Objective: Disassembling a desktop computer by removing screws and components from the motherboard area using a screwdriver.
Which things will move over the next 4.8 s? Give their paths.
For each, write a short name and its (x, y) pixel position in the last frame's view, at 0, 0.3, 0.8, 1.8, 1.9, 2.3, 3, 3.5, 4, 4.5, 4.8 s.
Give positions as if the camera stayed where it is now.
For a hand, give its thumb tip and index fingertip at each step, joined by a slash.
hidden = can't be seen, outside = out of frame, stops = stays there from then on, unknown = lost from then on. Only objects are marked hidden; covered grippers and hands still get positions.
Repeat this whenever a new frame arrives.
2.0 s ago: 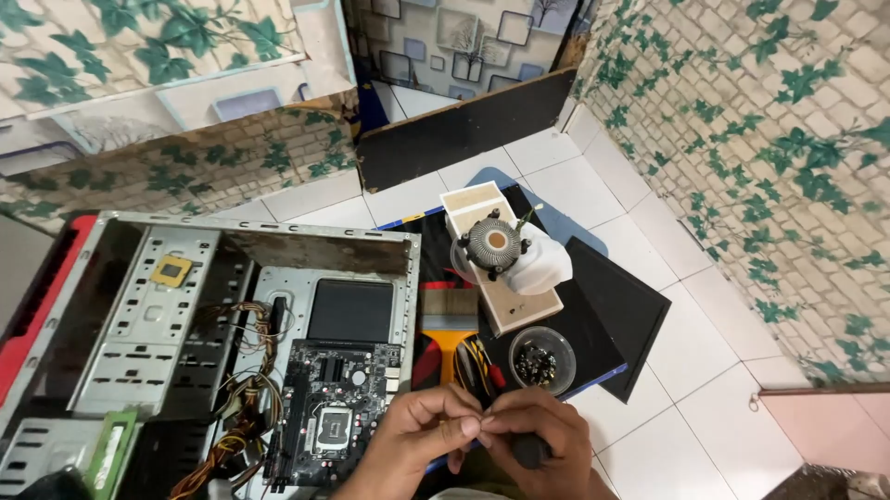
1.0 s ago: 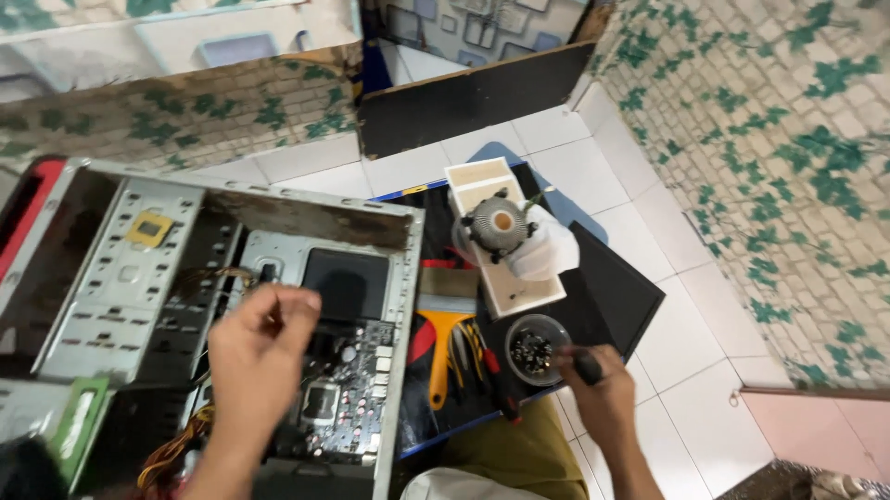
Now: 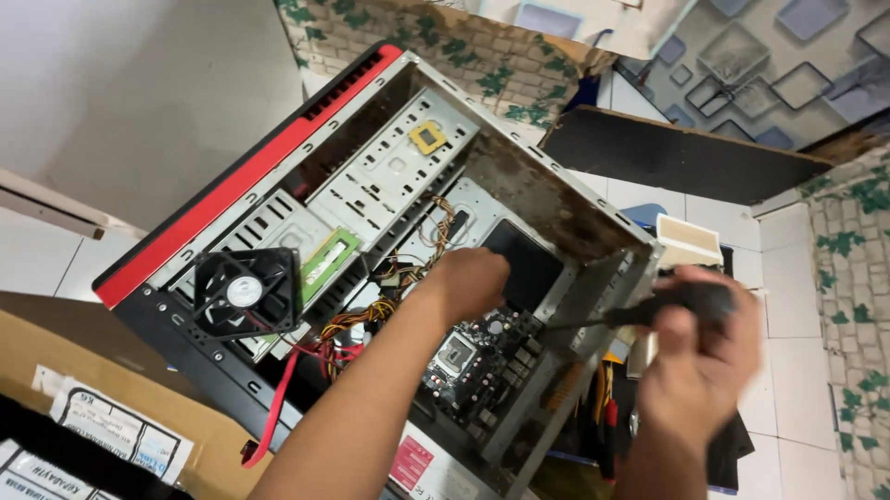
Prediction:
black-handled screwdriver: (648, 310) (571, 280) (573, 280) (592, 278) (591, 275) (586, 275) (584, 273) (573, 291) (571, 317) (568, 325) (572, 314)
left hand: (500, 304)/(482, 301) (494, 292)/(491, 295) (488, 305)/(504, 304) (473, 335)/(522, 336) (473, 336)/(521, 335) (477, 339)/(521, 335) (476, 337)/(522, 333) (483, 345)/(521, 333) (476, 275)/(498, 257) (526, 271)/(546, 252) (565, 330)/(585, 320)
right hand: (677, 311)/(687, 275) (557, 274)/(576, 254) (558, 274)/(572, 268) (578, 269)/(586, 266) (577, 267)/(585, 267) (572, 265)/(580, 264) (571, 268)/(581, 263) (550, 277)/(568, 281) (575, 303)/(583, 303) (569, 312)/(568, 312) (573, 325)/(565, 291)

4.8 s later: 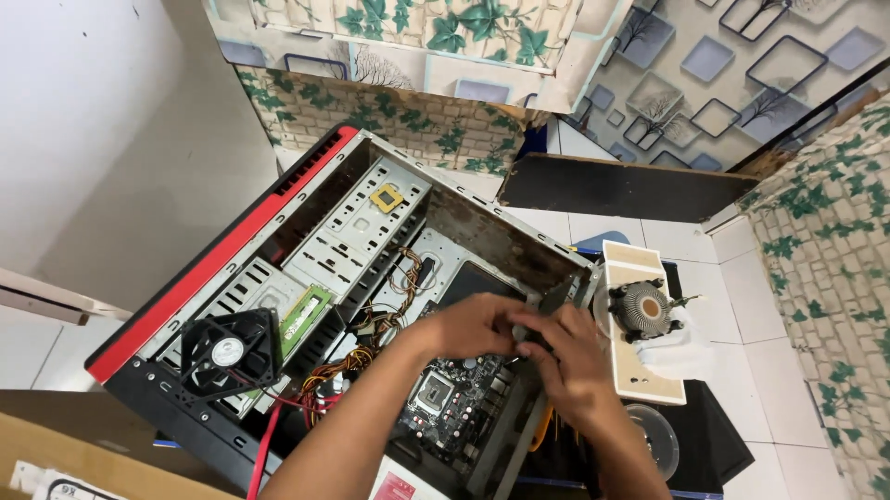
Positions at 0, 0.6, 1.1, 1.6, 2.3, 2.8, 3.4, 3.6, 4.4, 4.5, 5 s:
left hand: (520, 349)/(537, 338) (529, 367)/(536, 351) (523, 360)/(519, 345) (522, 366)/(540, 349) (487, 340)/(512, 327) (508, 355)/(511, 354) (470, 335)/(491, 331) (466, 328)/(489, 320) (452, 316)/(480, 301) (456, 318)/(475, 301) (439, 289)/(445, 282)
right hand: (526, 344)/(517, 315) (539, 340)/(528, 333) (536, 333)/(526, 336) (525, 341)/(527, 311) (528, 339)/(520, 321) (520, 340)/(527, 321) (527, 342)/(520, 325) (523, 338)/(520, 337) (513, 338)/(536, 337) (518, 339)/(541, 340) (526, 333)/(521, 327)

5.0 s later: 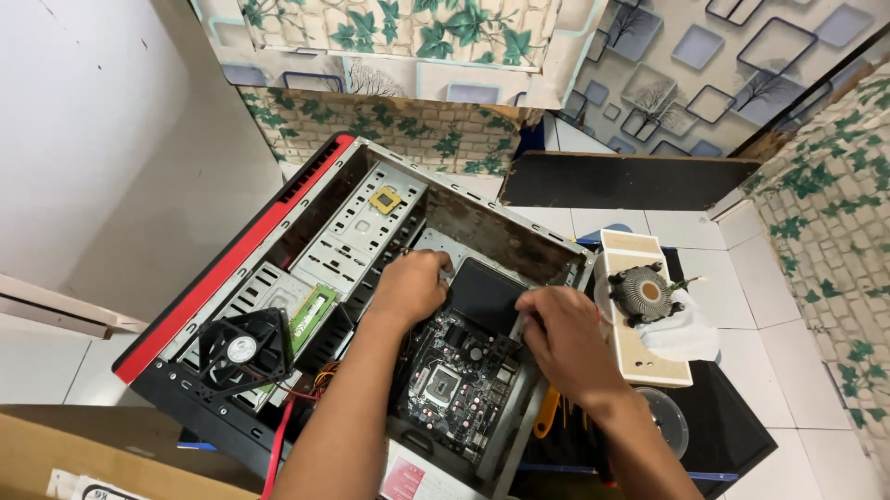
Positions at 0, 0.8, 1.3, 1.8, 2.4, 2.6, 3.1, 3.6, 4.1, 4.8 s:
right hand: (524, 319)/(519, 314) (522, 312)/(515, 310) (508, 315)/(522, 293) (505, 318)/(511, 314) (519, 322)/(527, 325) (512, 324)/(527, 318) (505, 323)/(510, 320) (505, 324)/(516, 313) (514, 322)/(512, 298) (509, 335)/(514, 298)

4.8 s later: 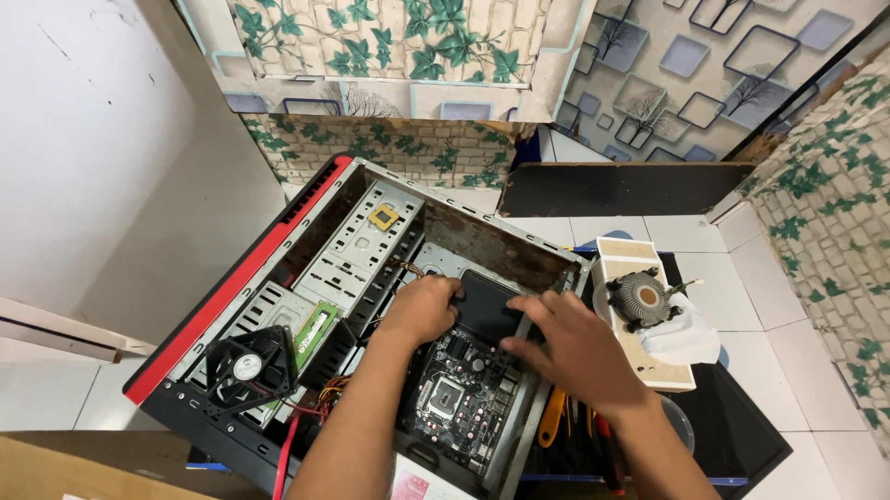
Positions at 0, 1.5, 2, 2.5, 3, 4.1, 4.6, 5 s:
black-handled screwdriver: (531, 343) (557, 321) (596, 327) (659, 396) (662, 440) (685, 426) (675, 418) (672, 422)
left hand: (447, 311)/(458, 296) (481, 352)/(505, 315) (511, 352)/(516, 352) (583, 365)/(573, 369) (599, 433)/(587, 430) (495, 300)/(480, 304) (431, 326)/(432, 325) (418, 345)/(422, 341)
right hand: (505, 344)/(510, 307) (554, 311)/(550, 268) (609, 313)/(617, 264) (677, 423)/(642, 391) (601, 441)/(614, 441) (677, 439)/(687, 436) (672, 440)/(682, 445) (671, 444)/(679, 444)

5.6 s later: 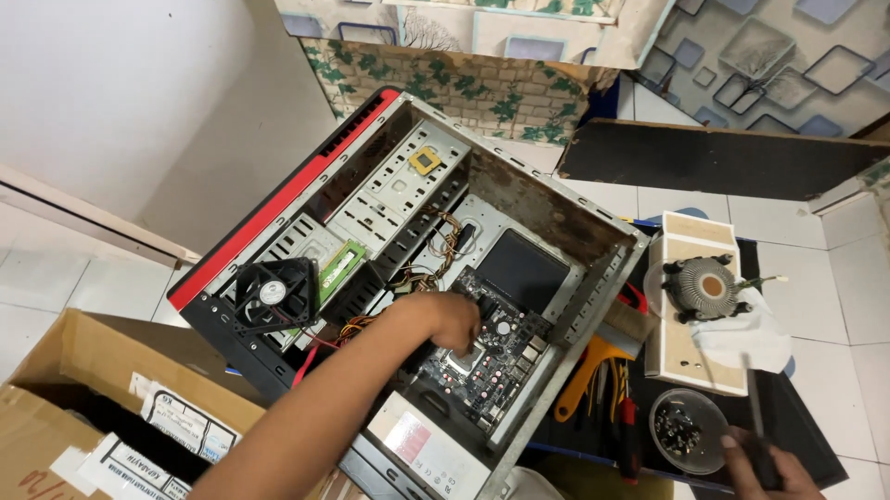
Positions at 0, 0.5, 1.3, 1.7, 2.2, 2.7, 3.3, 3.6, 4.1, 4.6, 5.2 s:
black-handled screwdriver: (756, 433) (697, 399) (662, 390) (622, 355) (497, 311) (413, 298) (406, 314) (408, 316) (392, 331) (392, 337) (378, 335)
bundle of yellow, red and black power cables: (356, 326) (354, 317) hidden hidden (378, 301) (376, 303) (376, 304) (374, 304) (371, 299) (355, 310) (355, 310)
left hand: (457, 354)/(475, 341) (403, 355)/(405, 331) (413, 342)/(415, 322) (398, 377)/(408, 346) (372, 384)/(387, 353) (376, 390)/(386, 350) (375, 371)/(383, 356) (373, 374)/(383, 356) (386, 388)/(384, 370) (396, 388)/(395, 363) (368, 367)/(370, 313)
right hand: (725, 441)/(737, 430) (668, 421)/(678, 390) (658, 442)/(673, 391) (633, 403)/(651, 375) (503, 322)/(515, 297) (403, 309)/(410, 294) (398, 326)/(401, 302) (398, 325)/(401, 300) (388, 348)/(385, 324) (390, 343)/(384, 336) (354, 340)/(370, 337)

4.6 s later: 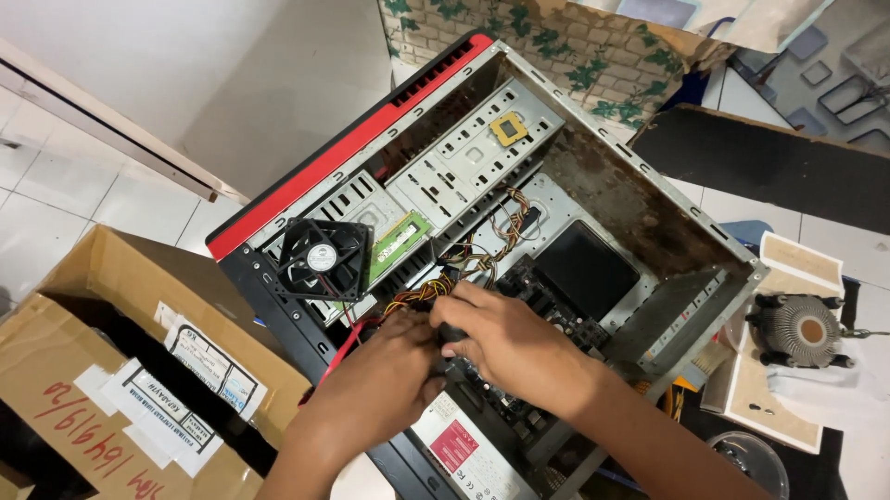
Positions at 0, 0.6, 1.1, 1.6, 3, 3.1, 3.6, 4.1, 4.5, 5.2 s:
black-handled screwdriver: (448, 335) (441, 338) (433, 339) (429, 342) (432, 343) (430, 342) (430, 342) (431, 340) (432, 343) (459, 319)
left hand: (442, 389)/(444, 360) (422, 369)/(432, 307) (436, 355)/(430, 326) (443, 352)/(418, 349) (427, 355)/(422, 341) (425, 355)/(420, 338) (425, 354)/(419, 338) (427, 353)/(421, 334) (425, 360)/(421, 335) (427, 352)/(423, 337)
right hand: (448, 343)/(444, 337) (425, 352)/(430, 338) (443, 350)/(429, 340) (440, 345)/(420, 339) (423, 361)/(445, 330) (422, 354)/(435, 324) (425, 355)/(432, 326) (428, 353)/(426, 328) (425, 361)/(429, 329) (449, 323)/(455, 306)

